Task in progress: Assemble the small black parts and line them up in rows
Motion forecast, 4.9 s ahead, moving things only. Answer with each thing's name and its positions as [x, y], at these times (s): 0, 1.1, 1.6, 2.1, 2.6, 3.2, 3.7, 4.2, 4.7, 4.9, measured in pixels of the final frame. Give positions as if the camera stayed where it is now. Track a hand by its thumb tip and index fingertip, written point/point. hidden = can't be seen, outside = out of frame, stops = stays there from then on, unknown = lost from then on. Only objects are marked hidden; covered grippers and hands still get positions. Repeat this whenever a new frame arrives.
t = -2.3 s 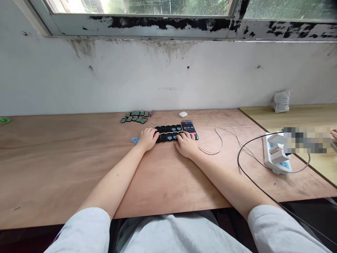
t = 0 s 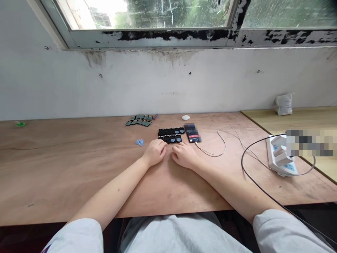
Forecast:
small black plastic part: [182, 130] [182, 130] [182, 130] [182, 130] [182, 130] [182, 129] [184, 132] [185, 138] stops
small black plastic part: hidden [165, 144] [141, 136] [152, 137] [157, 138] [161, 140] stops
small black plastic part: [161, 139] [161, 139] [161, 139] [161, 139] [163, 139] [167, 139] stops
small black plastic part: [167, 140] [167, 140] [167, 140] [167, 140] [168, 139] [173, 139] stops
small black plastic part: [173, 139] [173, 139] [173, 139] [173, 139] [174, 139] [178, 138] stops
small black plastic part: [179, 138] [179, 138] [179, 138] [179, 138] [180, 139] hidden hidden hidden [166, 155] [164, 153]
left hand: [165, 148]/[168, 147] [162, 147]/[164, 148] [136, 134]/[138, 136] [151, 137]/[151, 137] [160, 141]/[159, 140] [164, 145]/[164, 138] [162, 143]/[162, 138] [160, 143]/[161, 138] [170, 163]/[170, 152] [167, 160]/[168, 150]
right hand: [173, 152]/[175, 153] [176, 154]/[171, 156] [176, 154]/[171, 156] [176, 154]/[171, 156] [176, 153]/[171, 155] [175, 141]/[179, 133] [176, 144]/[180, 134] [179, 143]/[181, 144] [171, 162]/[167, 157] [171, 163]/[165, 157]

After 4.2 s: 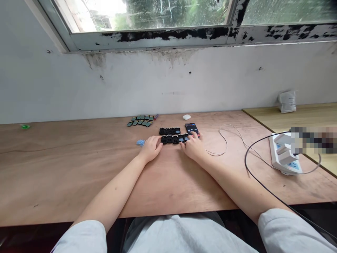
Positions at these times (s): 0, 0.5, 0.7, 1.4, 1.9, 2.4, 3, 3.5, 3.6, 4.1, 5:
small black plastic part: [162, 131] [162, 131] [162, 131] [162, 131] [162, 131] [162, 131] [162, 131] [162, 131] [162, 131] [166, 131] [168, 131]
small black plastic part: [167, 131] [167, 131] [167, 131] [167, 131] [167, 131] [167, 131] [167, 131] [167, 131] [167, 131] [171, 131] [174, 131]
small black plastic part: [172, 131] [172, 131] [172, 131] [172, 131] [172, 131] [172, 131] [172, 131] [172, 131] [172, 131] [177, 131] [179, 131]
small black plastic part: hidden [167, 155] [165, 154] [163, 151] [151, 137] [144, 137] [142, 135] [153, 130] [154, 130] [162, 131] [163, 132]
left hand: [161, 144]/[162, 139] [171, 163]/[171, 153] [168, 160]/[169, 150] [163, 156]/[166, 152] [153, 141]/[151, 140] [143, 138]/[146, 136] [142, 135]/[142, 136] [151, 131]/[153, 128] [153, 130]/[154, 129] [162, 130]/[162, 131] [160, 129]/[161, 132]
right hand: [180, 143]/[182, 144] [172, 162]/[168, 157] [173, 163]/[166, 157] [173, 164]/[165, 158] [173, 162]/[168, 159] [173, 161]/[168, 159] [173, 161]/[169, 159] [173, 161]/[168, 158] [173, 161]/[168, 158] [173, 160]/[169, 158] [180, 144]/[182, 137]

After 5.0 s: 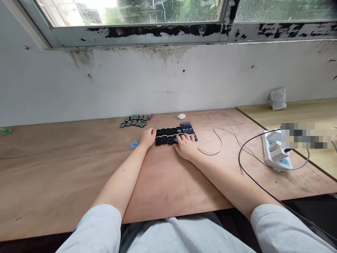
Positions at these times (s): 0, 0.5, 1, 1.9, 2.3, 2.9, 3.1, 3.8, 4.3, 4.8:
small black plastic part: [179, 130] [179, 130] [179, 130] [179, 130] [179, 130] [179, 130] [179, 130] [179, 130] [181, 136] [180, 137]
small black plastic part: hidden hidden hidden [136, 138] [142, 137] [154, 140] [156, 142] stops
left hand: [155, 130]/[156, 133] [154, 130]/[156, 133] [164, 158]/[164, 159] [131, 134]/[135, 139] [141, 136]/[141, 140] [157, 144]/[156, 141] [158, 146]/[157, 139] [156, 144]/[156, 141] stops
right hand: [175, 144]/[177, 137] [175, 145]/[177, 137] [170, 152]/[170, 152] [170, 149]/[167, 149] [170, 151]/[167, 151] [171, 149]/[168, 149] [174, 141]/[174, 140] [172, 140]/[175, 133] [173, 143]/[178, 139] [174, 144]/[179, 142]

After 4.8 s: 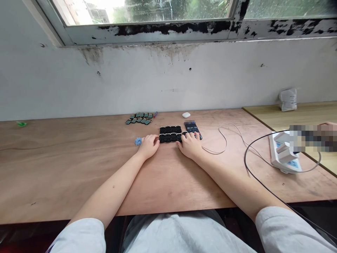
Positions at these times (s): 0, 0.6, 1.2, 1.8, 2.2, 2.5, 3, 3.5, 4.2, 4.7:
small black plastic part: hidden hidden [173, 155] [171, 155] [168, 153] [164, 148] [143, 133] [144, 135] [157, 130] [161, 130]
left hand: [158, 141]/[159, 139] [158, 141]/[159, 139] [158, 141]/[160, 140] [159, 143]/[162, 143] [170, 157]/[170, 153] [165, 149]/[166, 146] [142, 133]/[142, 134] [138, 131]/[138, 137] [158, 131]/[154, 133] [161, 130]/[161, 132]
right hand: [178, 141]/[183, 140] [179, 146]/[185, 150] [171, 159]/[173, 156] [172, 162]/[169, 157] [173, 156]/[167, 154] [175, 153]/[167, 147] [175, 153]/[170, 151] [175, 153]/[170, 152] [175, 153]/[171, 153] [179, 140]/[180, 137]

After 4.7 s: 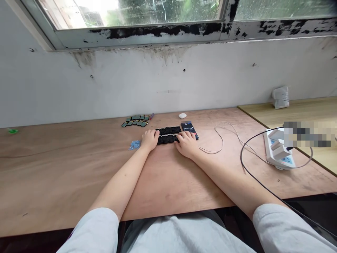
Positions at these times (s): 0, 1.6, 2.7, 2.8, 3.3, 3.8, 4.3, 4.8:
small black plastic part: hidden [163, 155] [157, 144] [153, 143] [137, 137] [135, 135] [153, 140] [157, 140]
left hand: [158, 131]/[157, 134] [165, 156]/[165, 154] [157, 148]/[158, 147] [153, 146]/[154, 143] [134, 137]/[137, 138] [132, 135]/[134, 137] [156, 142]/[155, 143] [162, 144]/[158, 141]

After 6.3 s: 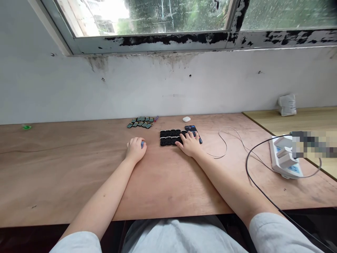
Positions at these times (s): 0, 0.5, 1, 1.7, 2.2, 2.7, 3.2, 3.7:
small black plastic part: [184, 132] [186, 138] stops
small black plastic part: hidden hidden [171, 155] [169, 155] [171, 155] [172, 154] [172, 154] [159, 140]
tiny light blue piece: hidden hidden hidden [162, 148] [168, 153] [164, 149] [161, 146] [157, 142]
left hand: [144, 144]/[144, 142] [140, 143]/[139, 141] [138, 143]/[139, 144] [160, 148]/[160, 148] [167, 153]/[167, 153] [166, 158]/[171, 157] [166, 158]/[171, 156] [159, 144]/[160, 141]
right hand: [176, 142]/[181, 135] [180, 144]/[185, 143] [173, 160]/[173, 159] [174, 157]/[170, 154] [174, 157]/[169, 151] [174, 157]/[169, 151] [174, 157]/[170, 151] [176, 155]/[170, 145]

